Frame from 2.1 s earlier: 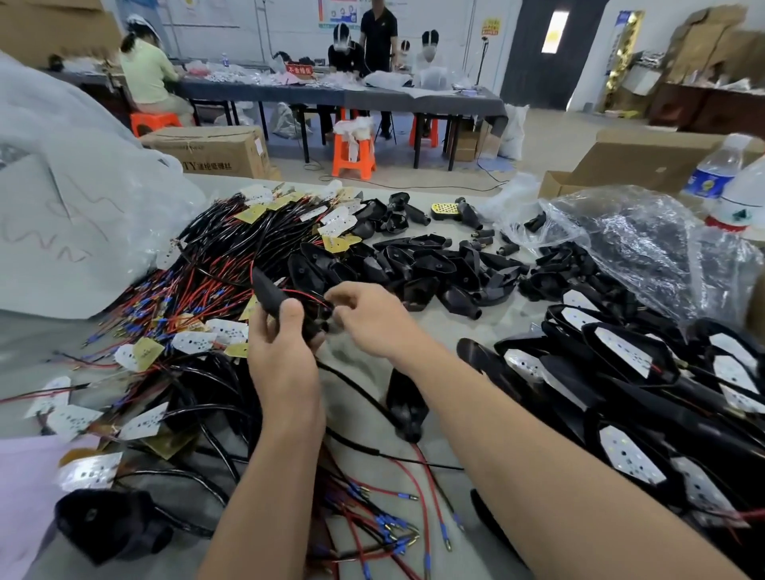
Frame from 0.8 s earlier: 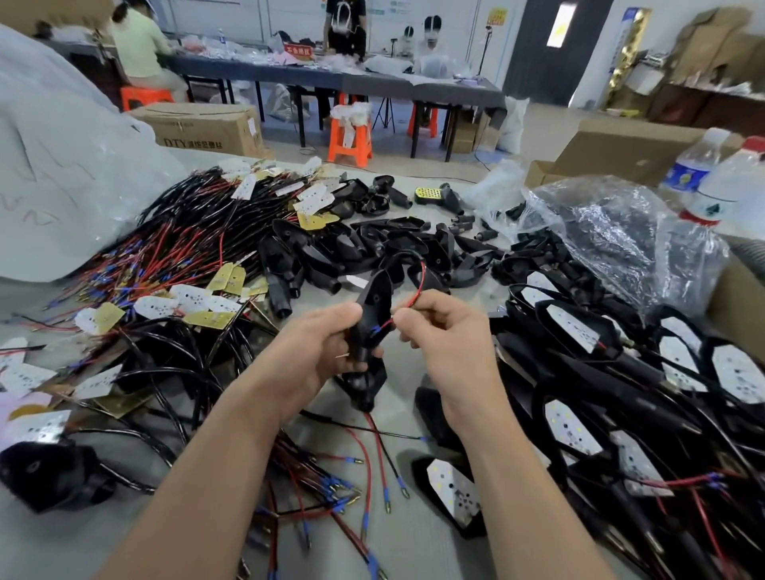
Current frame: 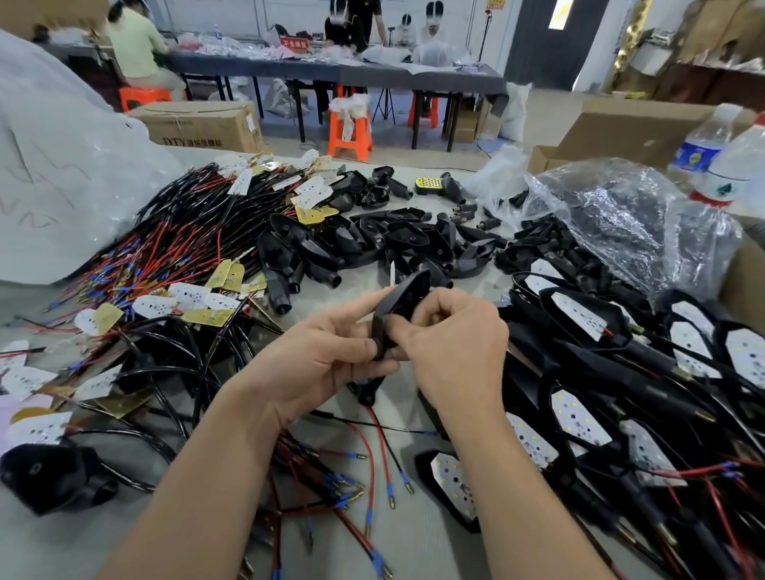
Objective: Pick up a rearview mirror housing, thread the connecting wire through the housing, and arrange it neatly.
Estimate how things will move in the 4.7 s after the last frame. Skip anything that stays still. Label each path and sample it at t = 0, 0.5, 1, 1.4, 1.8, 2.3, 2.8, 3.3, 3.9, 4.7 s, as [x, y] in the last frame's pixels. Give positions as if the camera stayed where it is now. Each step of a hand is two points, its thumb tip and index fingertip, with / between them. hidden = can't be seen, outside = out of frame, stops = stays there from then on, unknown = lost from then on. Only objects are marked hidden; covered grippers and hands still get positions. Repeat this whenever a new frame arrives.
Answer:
black mirror housing: [399, 306] [420, 295] [424, 255] [376, 299] [391, 337] [388, 316] [409, 291] [476, 272] [441, 292] [420, 321]
black cable with white LED board: [393, 273] [460, 295] [463, 281] [454, 283] [427, 289] [460, 300] [474, 272] [350, 277] [380, 325] [366, 336]
left hand: [380, 354]/[409, 291] [382, 319]/[381, 320] [328, 317]/[336, 288] [291, 298]/[296, 279] [330, 340]/[357, 307] [360, 326]/[372, 301] [364, 310]/[373, 286] [257, 286]/[269, 276] [406, 313]/[415, 272] [413, 325]/[424, 317]
right hand: [383, 316]/[417, 328] [397, 304]/[390, 311] [416, 291]/[421, 282] [422, 289]/[406, 277] [391, 306]/[369, 308] [392, 306]/[382, 293] [400, 290]/[395, 264] [474, 265]/[475, 241] [416, 318]/[418, 276] [404, 350]/[389, 275]

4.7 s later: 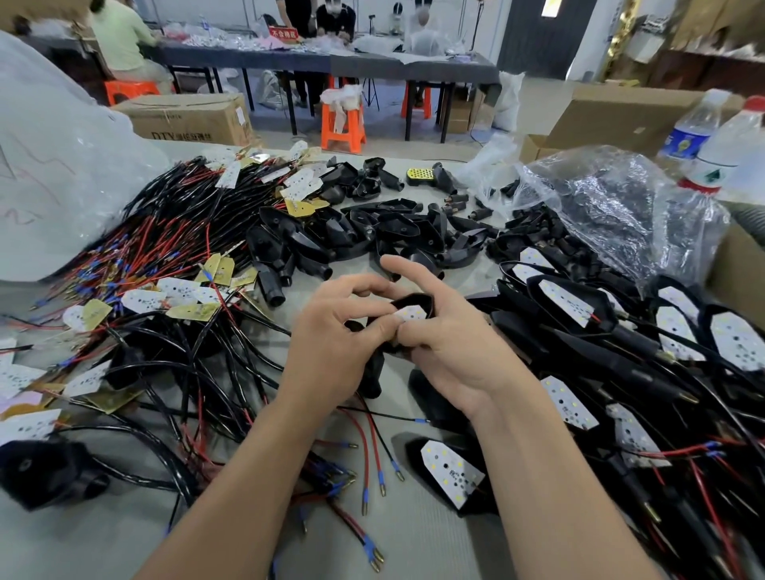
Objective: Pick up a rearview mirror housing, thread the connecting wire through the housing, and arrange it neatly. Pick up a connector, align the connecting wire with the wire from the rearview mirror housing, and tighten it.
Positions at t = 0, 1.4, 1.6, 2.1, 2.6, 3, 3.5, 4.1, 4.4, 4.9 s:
black mirror housing: [410, 311] [363, 495] [312, 498] [333, 524] [339, 530] [347, 519] [355, 513] [341, 535] [336, 538] [334, 542]
black cable with white LED board: [356, 326] [403, 326] [409, 348] [375, 410] [364, 414] [361, 404] [362, 405] [359, 419] [358, 423] [353, 427]
black cylindrical connector: hidden hidden hidden hidden hidden hidden hidden [409, 251] [408, 284] [415, 287]
left hand: [403, 315]/[413, 306] [389, 347]/[396, 354] [393, 368]/[397, 384] [377, 294]/[393, 296] [375, 299]/[376, 301] [373, 300]/[377, 303] [375, 306]/[371, 295] [371, 299]/[380, 301] [370, 303]/[377, 292] [364, 296]/[380, 291]
right hand: [395, 340]/[378, 266] [455, 267]/[433, 267] [474, 263]/[455, 262] [381, 318]/[376, 282] [396, 284]/[399, 272] [503, 252]/[513, 255] [497, 261]/[508, 259] [409, 264]/[407, 237] [414, 288]/[411, 273] [426, 276]/[432, 271]

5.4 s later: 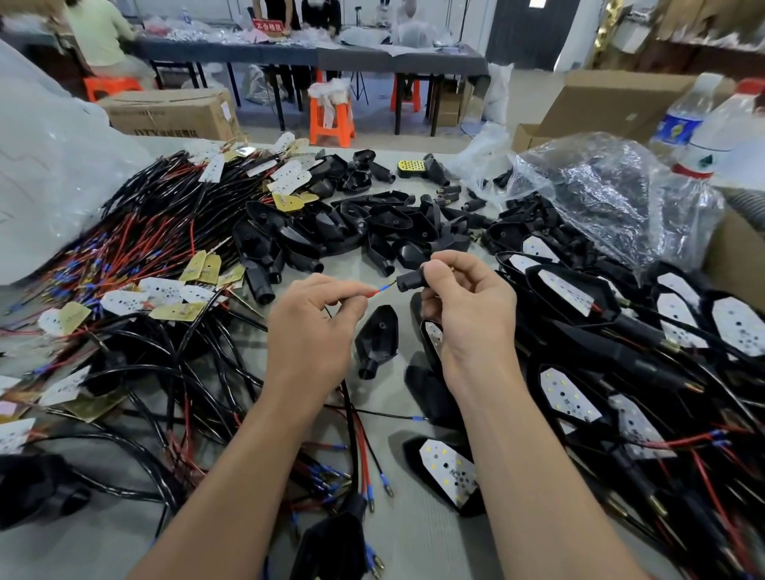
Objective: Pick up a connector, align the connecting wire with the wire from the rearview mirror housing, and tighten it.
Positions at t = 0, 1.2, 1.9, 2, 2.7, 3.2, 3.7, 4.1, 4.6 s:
black mirror housing: [331, 545] [332, 546] [332, 538] [332, 535] [332, 535] [333, 526] [333, 523] stops
black cable with white LED board: [350, 425] [359, 418] [358, 413] [359, 414] [363, 414] [355, 408] [359, 405] [347, 396] [341, 390]
black cylindrical connector: [411, 281] [403, 280] [395, 286] [381, 301] [392, 294] [386, 298] [389, 294] [396, 302] [379, 305]
left hand: [366, 294]/[382, 286] [384, 314]/[374, 291] [374, 323]/[376, 314] [375, 321]/[376, 316] [392, 314]/[382, 278] [390, 312]/[387, 295] [396, 307]/[394, 283] [387, 297]/[398, 299] [358, 291]/[359, 303]
right hand: [424, 268]/[429, 261] [419, 270]/[420, 261] [406, 278]/[422, 264] [391, 290]/[407, 271] [420, 258]/[380, 278] [454, 245]/[409, 260] [428, 260]/[399, 273] [427, 265]/[403, 287] [396, 281]/[379, 286]

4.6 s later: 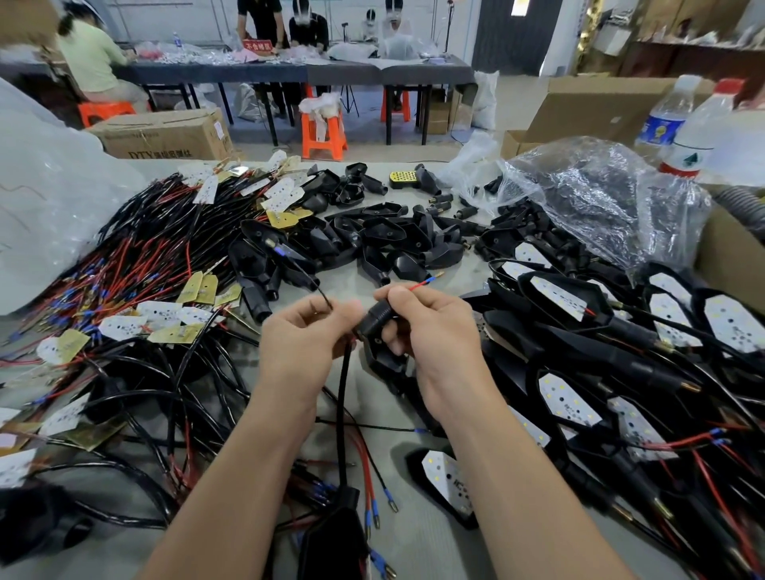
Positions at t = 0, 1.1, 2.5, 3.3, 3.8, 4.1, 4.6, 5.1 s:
black mirror housing: [333, 541] [325, 543] [330, 542] [341, 535] [342, 530] [352, 534] [349, 538] [357, 543]
black cable with white LED board: [341, 407] [375, 406] [386, 412] [386, 410] [387, 406] [395, 413] [394, 414] [390, 426]
black cylindrical connector: [375, 319] [384, 309] [394, 313] [388, 310] [396, 306] [390, 307] [391, 307] [389, 318]
left hand: [354, 306]/[355, 318] [353, 318]/[358, 309] [360, 335]/[363, 329] [367, 315]/[359, 308] [373, 315]/[366, 296] [363, 314]/[361, 311] [362, 320]/[363, 312] [393, 343]/[385, 317]
right hand: [392, 294]/[374, 300] [406, 296]/[390, 293] [415, 299]/[399, 293] [406, 291]/[392, 288] [414, 288]/[407, 291] [406, 288]/[398, 294] [410, 286]/[404, 290] [393, 291]/[381, 290]

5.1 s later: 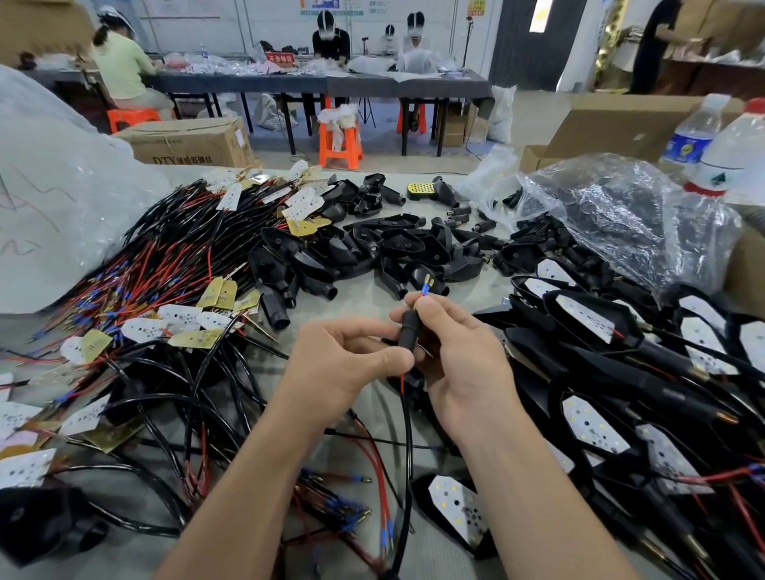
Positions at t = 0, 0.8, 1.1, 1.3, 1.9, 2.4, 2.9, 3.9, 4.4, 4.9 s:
black mirror housing: [371, 563] [385, 574] [362, 557] [364, 544] [366, 477] [356, 411] [361, 364] [360, 361] [360, 361] [368, 389]
black cable with white LED board: [408, 442] [391, 447] [398, 449] [393, 433] [451, 323] [453, 284] [476, 284] [478, 293] [479, 296] [484, 291]
black cylindrical connector: [409, 331] [418, 375] [420, 404] [415, 382] [413, 376] [401, 331] [406, 328] [406, 341] stops
left hand: [414, 358]/[405, 330] [425, 394]/[421, 393] [420, 428]/[421, 439] [411, 400]/[420, 411] [413, 384]/[427, 397] [397, 352]/[413, 353] [400, 365]/[412, 354] [395, 371]/[407, 360] [394, 375]/[404, 357] [402, 362]/[408, 375]
right hand: [413, 304]/[402, 302] [455, 299]/[448, 299] [491, 288]/[485, 285] [479, 279]/[451, 283] [488, 277]/[468, 281] [407, 302]/[391, 318] [418, 296]/[412, 307] [409, 315]/[413, 323] [411, 314]/[414, 324] [416, 320]/[418, 328]

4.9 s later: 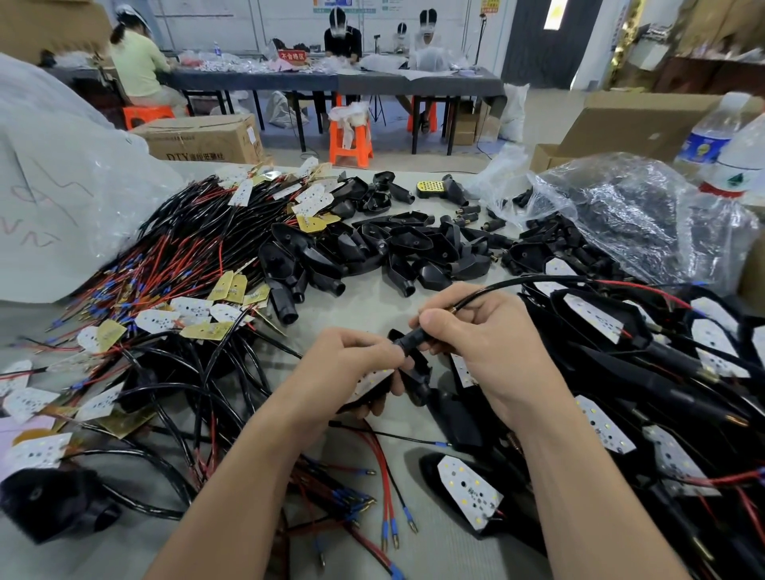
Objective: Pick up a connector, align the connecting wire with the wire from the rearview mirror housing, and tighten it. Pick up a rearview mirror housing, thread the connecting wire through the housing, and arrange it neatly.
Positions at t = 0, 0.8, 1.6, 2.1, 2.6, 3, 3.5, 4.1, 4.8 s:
black mirror housing: [373, 383] [374, 350] [384, 325] [395, 321] [397, 309] [400, 316] [392, 331] [465, 366] [455, 347]
black cable with white LED board: [490, 288] [492, 297] [518, 292] [526, 306] [529, 304] [535, 298] [543, 344] [633, 445] hidden
black cylindrical connector: [415, 337] [413, 331] [433, 310] [431, 315] [438, 308] [448, 305] hidden hidden hidden
black mirror housing: [416, 378] [416, 378] [416, 378] [416, 378] [416, 378] [416, 378] [416, 378] [416, 378] [286, 293]
left hand: [407, 358]/[413, 371] [408, 366]/[417, 350] [401, 353]/[406, 316] [395, 334]/[336, 262] [376, 315]/[370, 269] [373, 309]/[388, 319] [374, 316]/[394, 332] [370, 307]/[381, 309] [332, 326]/[324, 308]
right hand: [422, 316]/[424, 324] [421, 307]/[418, 312] [442, 283]/[433, 287] [440, 291]/[435, 301] [449, 286]/[445, 294] [457, 273]/[451, 292] [391, 329]/[381, 300] [496, 399]/[451, 348] [349, 337]/[331, 339]

